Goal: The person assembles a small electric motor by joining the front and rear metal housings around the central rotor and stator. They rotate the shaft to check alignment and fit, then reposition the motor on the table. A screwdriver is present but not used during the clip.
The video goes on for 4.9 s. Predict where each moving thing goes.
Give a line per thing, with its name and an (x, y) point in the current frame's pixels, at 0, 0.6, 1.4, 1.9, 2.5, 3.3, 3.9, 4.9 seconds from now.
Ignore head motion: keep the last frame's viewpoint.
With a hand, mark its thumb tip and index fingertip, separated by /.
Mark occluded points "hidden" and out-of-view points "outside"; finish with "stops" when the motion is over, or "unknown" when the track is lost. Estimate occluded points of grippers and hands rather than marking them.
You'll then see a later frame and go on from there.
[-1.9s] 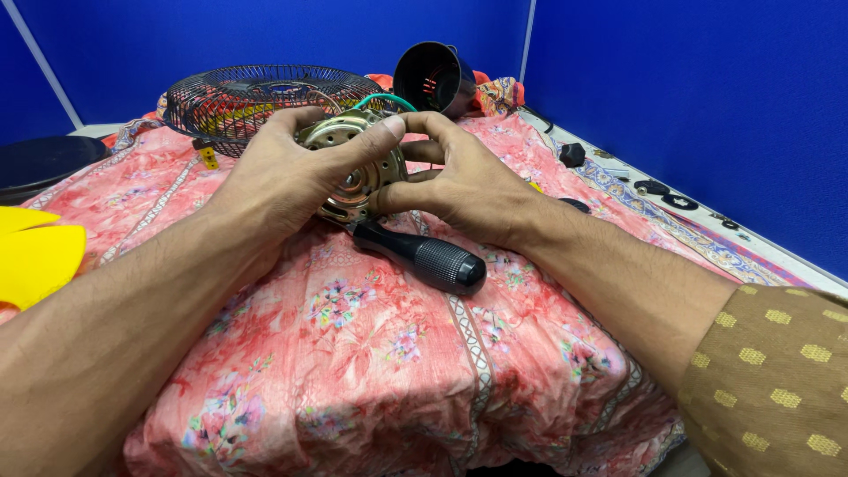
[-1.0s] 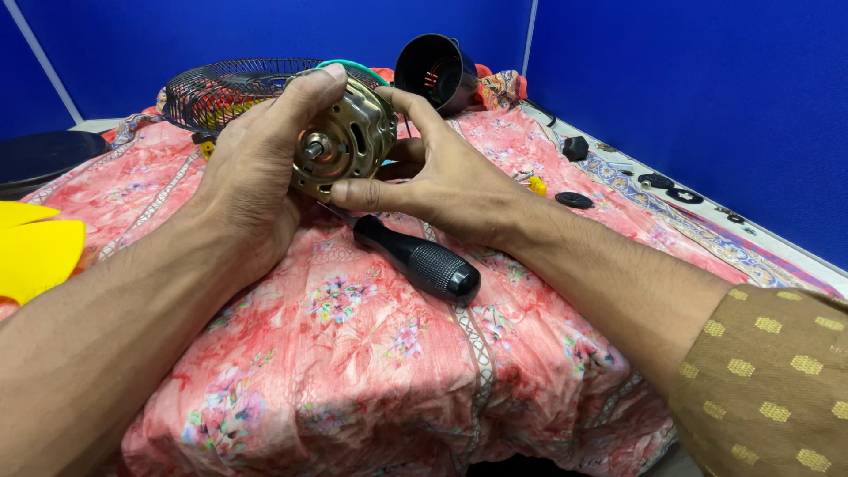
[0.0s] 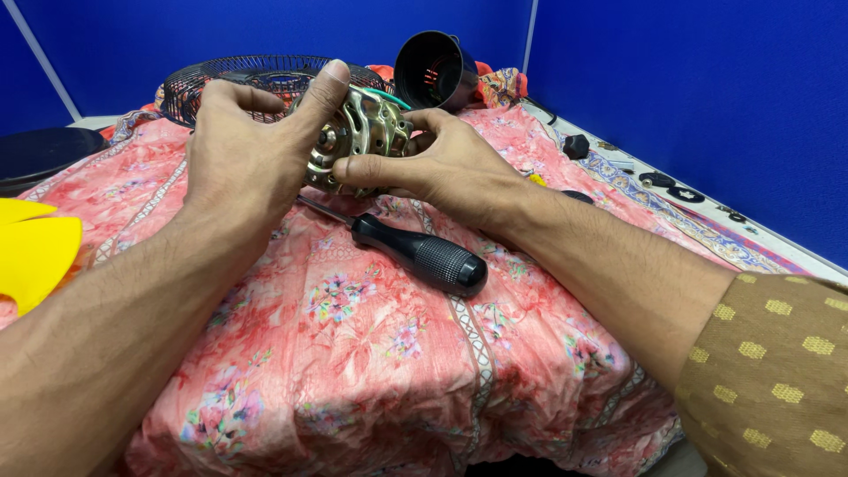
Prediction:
brass-colored metal fan motor: (352, 140) (344, 156) (341, 155) (341, 155) (345, 158) (344, 158) (340, 155) (340, 139)
left hand: (339, 73)/(266, 109) (308, 90)/(287, 137) (351, 159)/(309, 112) (338, 169)/(308, 105) (346, 165)/(295, 105) (358, 172)/(306, 120) (367, 171)/(308, 109) (381, 188)/(321, 76)
right hand: (351, 176)/(382, 131) (361, 155)/(385, 116) (395, 145)/(387, 121) (388, 151)/(380, 117) (390, 145)/(378, 110) (389, 162)/(380, 110) (391, 165)/(377, 118) (371, 125)/(358, 127)

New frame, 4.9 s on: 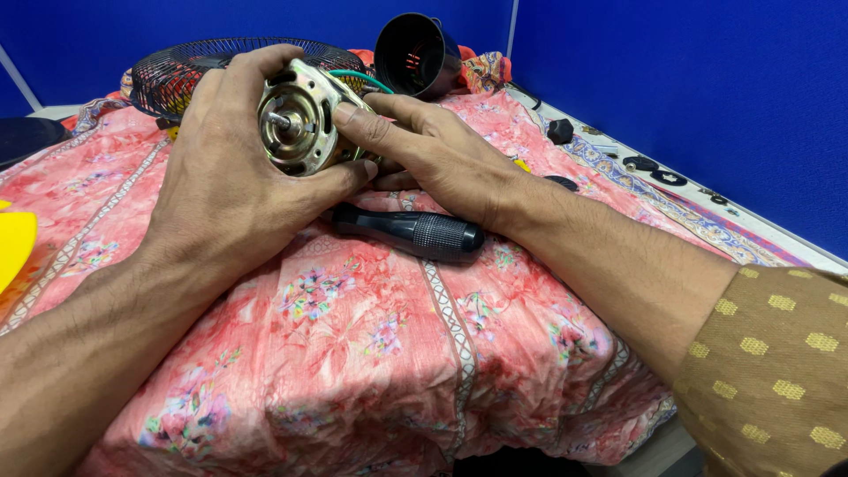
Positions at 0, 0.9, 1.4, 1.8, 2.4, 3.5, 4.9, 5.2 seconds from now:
brass-colored metal fan motor: (311, 123) (310, 122) (305, 121) (304, 120) (323, 122) (328, 133) stops
left hand: (357, 175)/(289, 54) (351, 173)/(284, 59) (352, 170)/(277, 57) (352, 171)/(272, 62) (365, 182)/(298, 57) (336, 110)/(340, 113) (332, 107)/(346, 103) (329, 109)/(335, 99)
right hand: (342, 106)/(332, 111) (349, 118)/(334, 110) (349, 117)/(331, 112) (352, 113)/(330, 121) (352, 117)/(331, 117) stops

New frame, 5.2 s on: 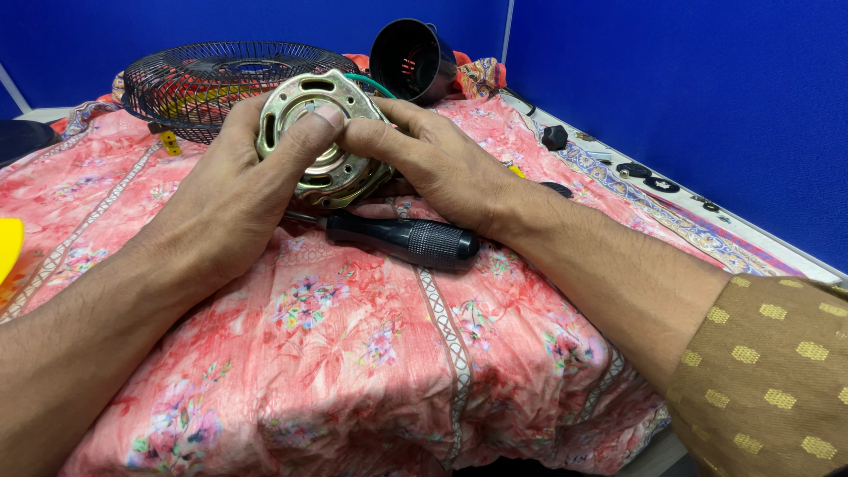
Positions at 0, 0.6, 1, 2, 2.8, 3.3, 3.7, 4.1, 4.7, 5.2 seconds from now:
brass-colored metal fan motor: (323, 138) (325, 135) (326, 135) (321, 136) (332, 135) (320, 143) (270, 140) stops
left hand: (325, 117)/(331, 106) (343, 137)/(305, 105) (331, 113)/(310, 96) (308, 108)/(314, 105) (326, 146)/(268, 93) (325, 172)/(247, 82) (283, 171)/(183, 75) (278, 169)/(204, 79) (274, 168)/(215, 79) (266, 163)/(222, 79)
right hand: (351, 130)/(326, 115) (356, 122)/(332, 120) (354, 123)/(325, 111) (349, 114)/(340, 101) (366, 107)/(345, 88) (356, 128)/(345, 89) (354, 127)/(364, 95) (347, 170)/(354, 113) (349, 188)/(333, 147) (352, 186)/(338, 147)

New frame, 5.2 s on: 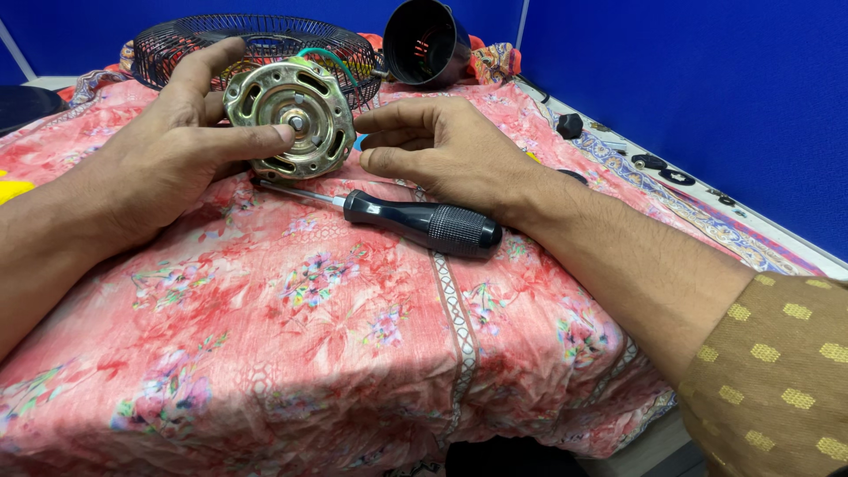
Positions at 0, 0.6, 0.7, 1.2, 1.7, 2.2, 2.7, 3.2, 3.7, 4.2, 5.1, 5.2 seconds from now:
left hand: (281, 136)/(238, 48) (253, 142)/(235, 55) (260, 144)/(237, 56) (275, 151)/(242, 57) (292, 165)/(242, 51) (283, 156)/(235, 48) (255, 141)/(238, 57) (248, 143)/(242, 58) (263, 150)/(248, 60) (290, 139)/(282, 71) (273, 105)/(277, 74) (270, 107)/(279, 74)
right hand: (367, 164)/(354, 125) (416, 111)/(381, 72) (441, 94)/(412, 52) (405, 142)/(394, 137) (483, 178)/(484, 157) (470, 193)/(469, 180) (470, 192)/(463, 175) (456, 187)/(434, 162) (427, 184)/(420, 172) (337, 171)/(332, 76) (319, 147)/(338, 119) (325, 146)/(344, 112)

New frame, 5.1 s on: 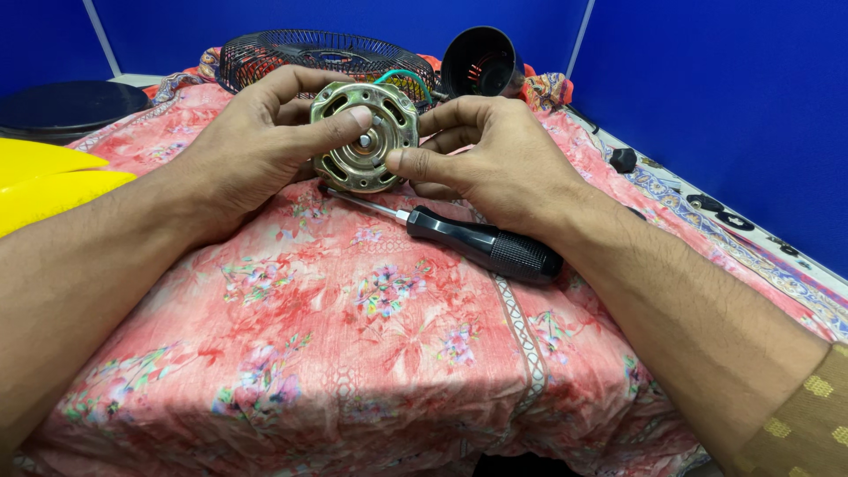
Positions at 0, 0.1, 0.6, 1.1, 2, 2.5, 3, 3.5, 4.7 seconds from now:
brass-colored metal fan motor: (364, 136) (363, 138) (355, 134) (357, 135) (346, 131) (342, 129) (365, 111) (376, 109) (384, 122)
left hand: (356, 117)/(355, 88) (353, 119)/(357, 88) (344, 117)/(356, 83) (325, 111)/(316, 66) (357, 184)/(331, 73) (362, 156)/(308, 61) (358, 87)/(361, 80) (333, 55)/(372, 91) (398, 177)/(370, 43)
right hand: (395, 159)/(408, 133) (398, 158)/(413, 127) (401, 144)/(406, 120) (416, 148)/(396, 120) (400, 142)/(405, 125) (406, 144)/(404, 114) (378, 172)/(389, 69) (416, 84)/(411, 96) (453, 73)/(414, 129)

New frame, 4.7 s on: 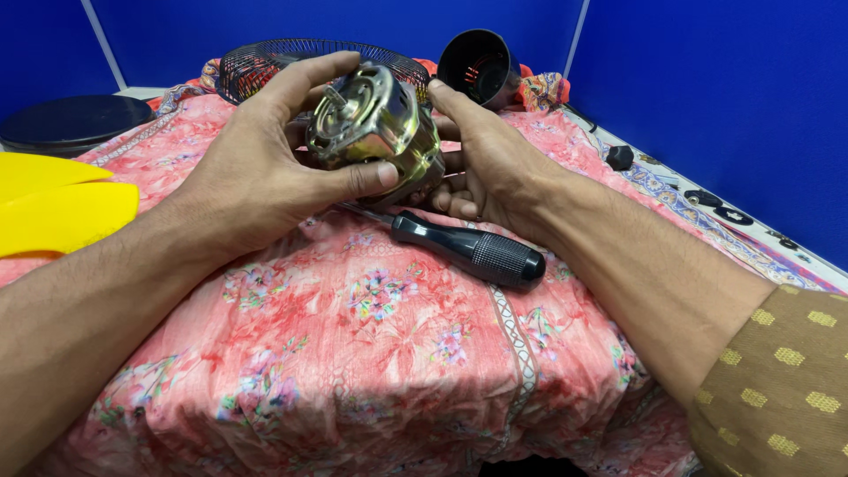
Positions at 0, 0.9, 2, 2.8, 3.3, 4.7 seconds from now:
brass-colored metal fan motor: (375, 134) (362, 128) (377, 121) (387, 126) (387, 133) (402, 125)
left hand: (389, 187)/(358, 59) (366, 147)/(341, 84) (363, 128)/(344, 77) (385, 175)/(349, 68) (387, 185)/(342, 30) (399, 214)/(344, 9)
right hand: (440, 85)/(406, 139) (416, 123)/(396, 154) (432, 104)/(413, 138) (439, 105)/(417, 142) (433, 108)/(405, 141) (443, 114)/(421, 144)

